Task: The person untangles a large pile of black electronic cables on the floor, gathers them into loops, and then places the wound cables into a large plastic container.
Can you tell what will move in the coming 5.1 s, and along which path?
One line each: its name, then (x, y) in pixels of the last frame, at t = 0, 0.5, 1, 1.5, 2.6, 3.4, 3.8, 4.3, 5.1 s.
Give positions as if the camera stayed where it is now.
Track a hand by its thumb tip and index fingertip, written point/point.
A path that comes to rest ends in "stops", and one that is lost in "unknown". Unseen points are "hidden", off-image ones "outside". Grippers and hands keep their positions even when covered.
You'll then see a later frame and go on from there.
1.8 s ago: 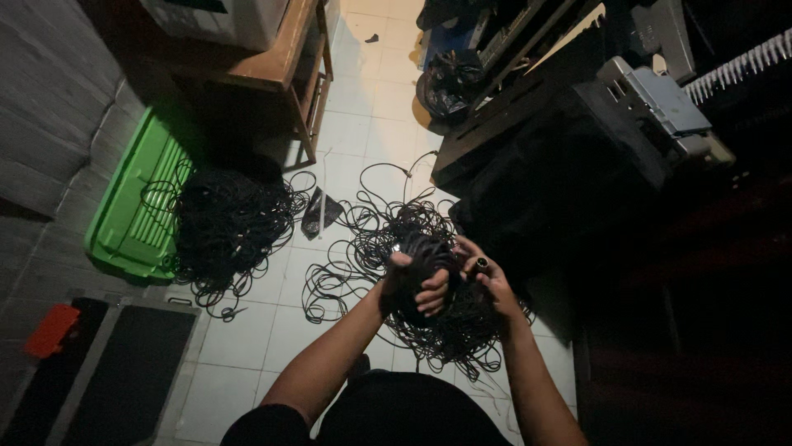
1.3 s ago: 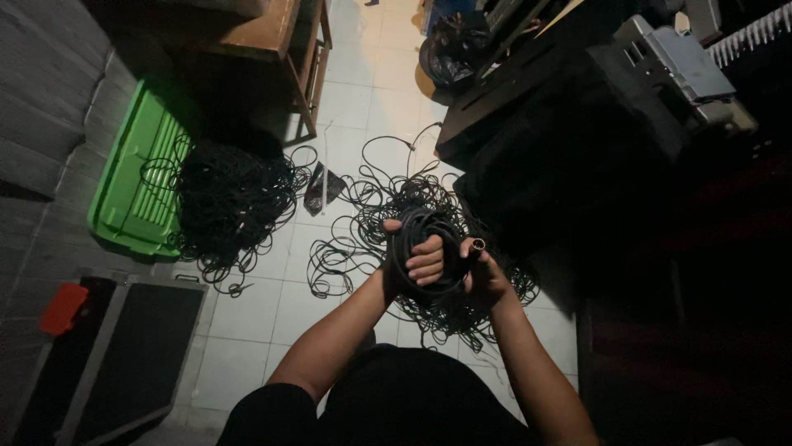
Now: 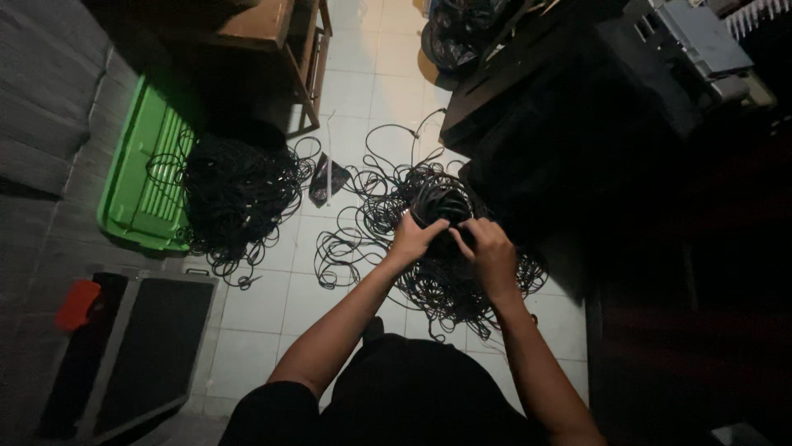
coiled black cable: (442, 213) (439, 216) (445, 214) (456, 224) (450, 219) (456, 251) (461, 254) (487, 257) (450, 260)
left hand: (445, 221)/(442, 210) (439, 218)/(436, 213) (444, 217)/(444, 210) (452, 225)/(450, 220) (452, 224)/(451, 215) (446, 259)/(453, 245) (444, 259)/(456, 238) (477, 266)/(484, 248) (438, 266)/(442, 256)
right hand: (455, 232)/(463, 226) (454, 237)/(457, 226) (464, 237)/(472, 221) (464, 232)/(473, 225) (480, 224)/(481, 220) (473, 238)/(464, 232) (486, 232)/(473, 234) (505, 247)/(494, 234) (465, 266)/(469, 232)

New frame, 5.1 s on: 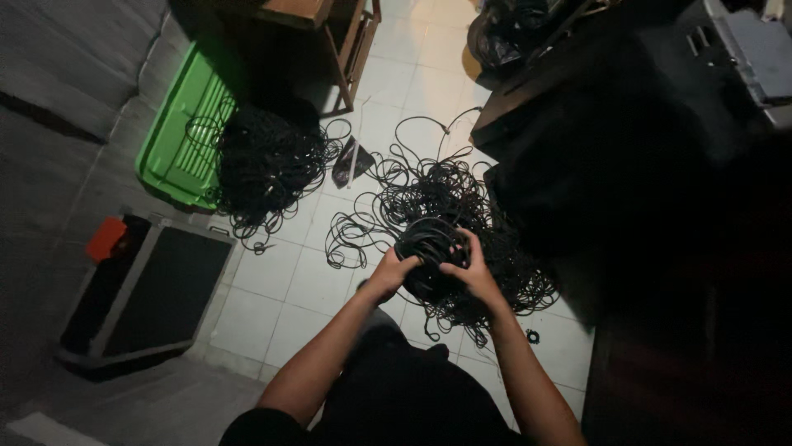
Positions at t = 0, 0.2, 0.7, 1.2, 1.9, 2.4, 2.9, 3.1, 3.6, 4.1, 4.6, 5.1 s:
coiled black cable: (432, 256) (409, 240) (336, 202) (319, 157) (362, 47) outside outside outside outside outside outside outside
left hand: (418, 260)/(424, 251) (397, 246)/(404, 238) (312, 193)/(311, 196) (299, 140)/(297, 139) (353, 37)/(344, 29) outside outside outside outside outside outside outside
right hand: (444, 265)/(457, 232) (414, 261)/(430, 218) (354, 210)/(370, 178) (335, 163)/(347, 137) (372, 50)/(377, 31) outside outside outside outside outside outside outside

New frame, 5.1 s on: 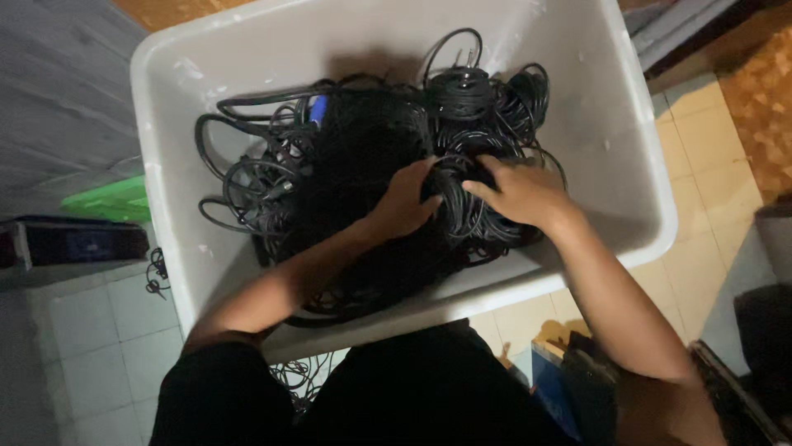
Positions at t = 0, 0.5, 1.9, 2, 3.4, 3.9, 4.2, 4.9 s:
coiled black cable: (474, 188) (484, 229) hidden hidden hidden hidden hidden hidden
left hand: (439, 199)/(433, 160) (467, 261)/(458, 234) outside outside outside outside outside outside
right hand: (467, 190)/(479, 161) (485, 244)/(478, 212) (174, 421)/(176, 419) (125, 434)/(124, 436) outside outside outside outside

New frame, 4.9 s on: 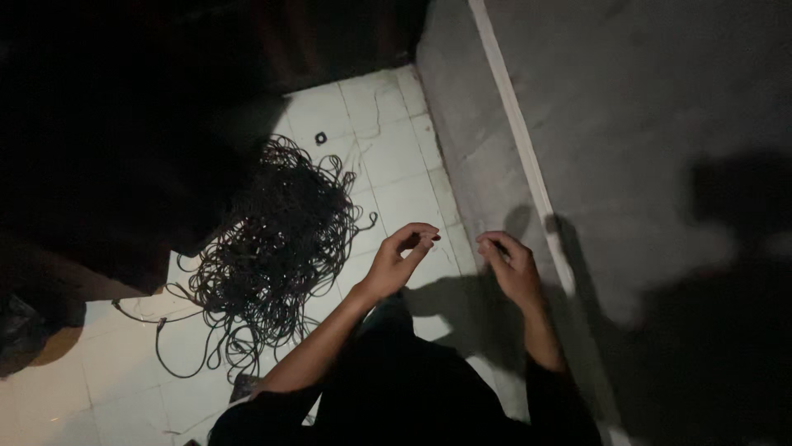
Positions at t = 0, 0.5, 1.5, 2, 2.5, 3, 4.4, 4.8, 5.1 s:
left hand: (428, 241)/(435, 233) (355, 180)/(359, 169) (288, 137)/(279, 132) (296, 236)/(284, 230) (301, 268)/(287, 263) (248, 240)/(237, 237) (289, 262)/(288, 264) (295, 255)/(285, 263) (304, 242)/(305, 243)
right hand: (487, 243)/(480, 239) (417, 166)/(413, 170) (294, 99)/(296, 109) (291, 182)/(292, 189) (292, 202)/(294, 207) (259, 174)/(262, 180) unknown

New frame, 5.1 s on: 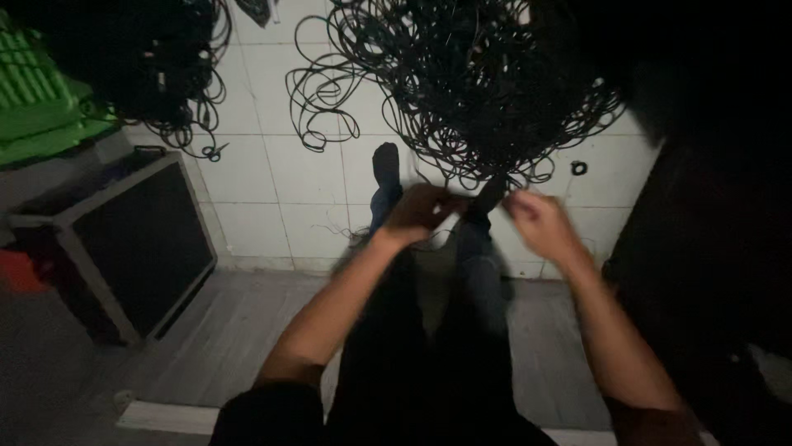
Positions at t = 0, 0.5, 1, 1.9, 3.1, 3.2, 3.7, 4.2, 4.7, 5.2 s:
long thin black cable: (480, 201) (436, 254) (520, 407) (390, 370) (480, 365) (484, 342) (479, 364) (470, 381) (458, 363) (486, 391)
left hand: (450, 205)/(449, 201) (412, 284)/(408, 278) (482, 398)/(463, 387) (371, 352)/(362, 345) (386, 363)/(384, 346) (358, 359)/(357, 339) (413, 385)/(402, 364) (447, 382)/(440, 362) (395, 379)/(387, 368) (459, 403)/(454, 389)
right hand: (512, 201)/(509, 200) (526, 269)/(534, 231) (626, 437)/(617, 427) outside/(724, 436) (719, 421)/(702, 406) outside (578, 374)/(595, 366) (492, 419)/(487, 384) (588, 382)/(579, 367) (526, 418)/(517, 375)

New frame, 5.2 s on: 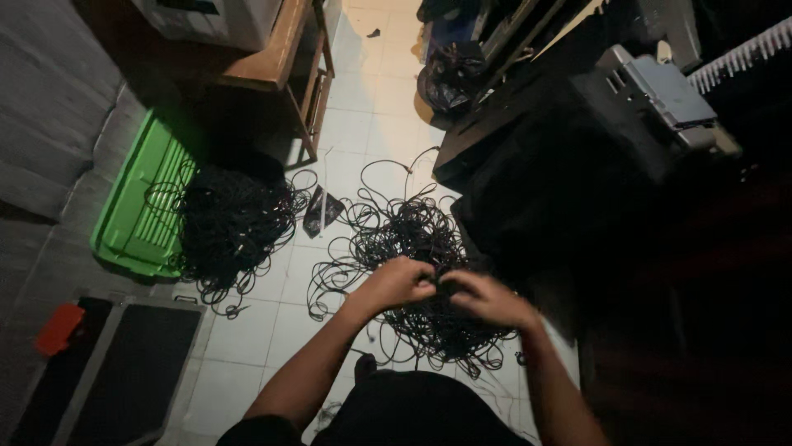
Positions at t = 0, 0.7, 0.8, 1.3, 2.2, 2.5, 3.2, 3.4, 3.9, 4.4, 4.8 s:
long thin black cable: (439, 280) (435, 289) (432, 292) (436, 276) (452, 283) (461, 275) (392, 278) (346, 242) (452, 300) (386, 302) (405, 311)
left hand: (426, 289)/(423, 289) (420, 294)/(416, 291) (419, 295)/(418, 292) (405, 283)/(402, 284) (430, 290)/(421, 289) (426, 285)/(427, 281) (358, 232)/(366, 252) (302, 200)/(322, 204) (434, 294)/(430, 319) (360, 246)/(372, 268) (397, 275)/(400, 294)
right hand: (461, 295)/(454, 276) (466, 305)/(455, 294) (444, 309)/(443, 302) (515, 287)/(506, 287) (482, 292)/(487, 305) (530, 281)/(535, 295) (437, 299)/(434, 308) (434, 323)/(431, 327) (486, 300)/(483, 299) (433, 334)/(437, 352) (438, 361)/(437, 368)

